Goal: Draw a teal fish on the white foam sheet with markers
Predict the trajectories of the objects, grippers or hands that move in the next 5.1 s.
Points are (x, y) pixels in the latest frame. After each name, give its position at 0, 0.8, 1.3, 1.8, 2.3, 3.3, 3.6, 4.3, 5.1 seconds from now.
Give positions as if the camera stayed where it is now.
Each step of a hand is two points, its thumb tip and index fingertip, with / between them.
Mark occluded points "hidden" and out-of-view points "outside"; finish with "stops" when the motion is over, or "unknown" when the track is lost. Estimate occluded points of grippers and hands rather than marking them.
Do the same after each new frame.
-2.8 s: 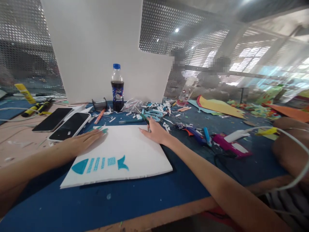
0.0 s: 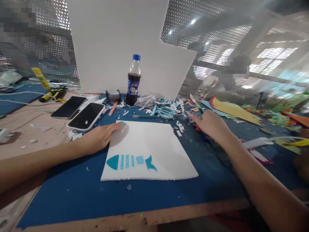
white foam sheet with teal fish: (146, 148) (143, 142) (140, 146) (144, 163) (146, 170) (127, 133) stops
green thin paintbrush: hidden (156, 118) (156, 126) (161, 129) (170, 118) (160, 126) (160, 124) (164, 130) (171, 139)
left hand: (111, 133)/(121, 127) (110, 132)/(119, 122) (111, 131)/(116, 120) (125, 142)/(118, 126) (124, 146)/(123, 128) (106, 128)/(105, 118) (132, 169)/(131, 131) (132, 164)/(133, 132) (131, 165)/(134, 134)

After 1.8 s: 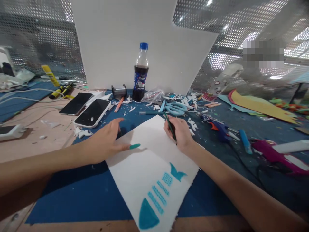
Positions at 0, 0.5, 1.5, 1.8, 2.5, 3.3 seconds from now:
white foam sheet with teal fish: (152, 164) (154, 172) (133, 131) stops
green thin paintbrush: (171, 128) (183, 115) (170, 124) (170, 122) (176, 129) (185, 140)
left hand: (131, 141)/(124, 123) (130, 145)/(130, 125) (111, 125)/(111, 115) (139, 170)/(138, 130) (139, 164)/(140, 130) (138, 166)/(141, 132)
right hand: (165, 115)/(168, 129) (178, 112)/(177, 111) (168, 119)/(173, 114) (166, 117)/(173, 112) unknown

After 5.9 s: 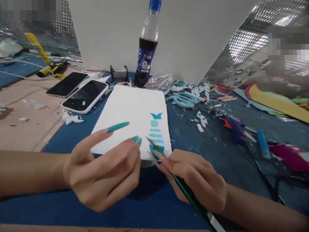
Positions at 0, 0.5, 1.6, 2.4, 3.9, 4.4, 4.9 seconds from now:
green thin paintbrush: (183, 187) (200, 194) (242, 156) (227, 139) (205, 139) stops
left hand: (133, 158)/(132, 163) (140, 131)/(129, 139) (188, 137)/(170, 140) (171, 91)/(178, 72) (137, 160)/(146, 130) stops
right hand: (162, 160)/(169, 180) (176, 170)/(175, 177) (209, 137)/(205, 151) (214, 125)/(210, 139) (168, 137)/(185, 149) (168, 138)/(186, 152) (167, 140)/(185, 153)

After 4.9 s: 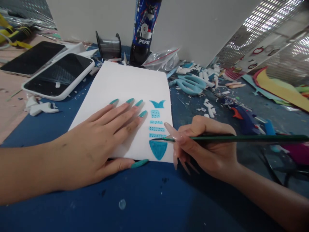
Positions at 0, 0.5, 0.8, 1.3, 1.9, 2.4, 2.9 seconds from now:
green thin paintbrush: (231, 139) (230, 140) (226, 138) (223, 139) (222, 140) (214, 140) (215, 142)
right hand: (172, 135)/(196, 153) (170, 138)/(188, 151) (168, 138)/(188, 150) (165, 139)/(188, 153) (184, 135)/(169, 153) (179, 139)/(170, 156) (177, 139)/(169, 149)

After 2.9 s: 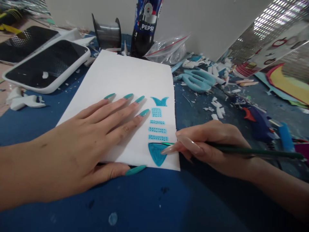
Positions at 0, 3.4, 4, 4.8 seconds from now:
green thin paintbrush: (231, 151) (286, 141) (234, 148) (243, 152)

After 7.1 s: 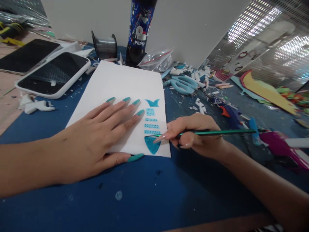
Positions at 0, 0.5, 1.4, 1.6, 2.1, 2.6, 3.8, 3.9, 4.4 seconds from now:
green thin paintbrush: (204, 133) (204, 132) (220, 132) (222, 129) (207, 132) (204, 133) (221, 132) (222, 133) (213, 134)
right hand: (179, 142)/(166, 144) (173, 135)/(171, 145) (184, 134)/(185, 144) (204, 128)/(192, 141) (190, 134)/(173, 143) (185, 141)/(168, 142) (180, 136)/(186, 145) (182, 137)/(186, 146) (193, 143)/(174, 144)

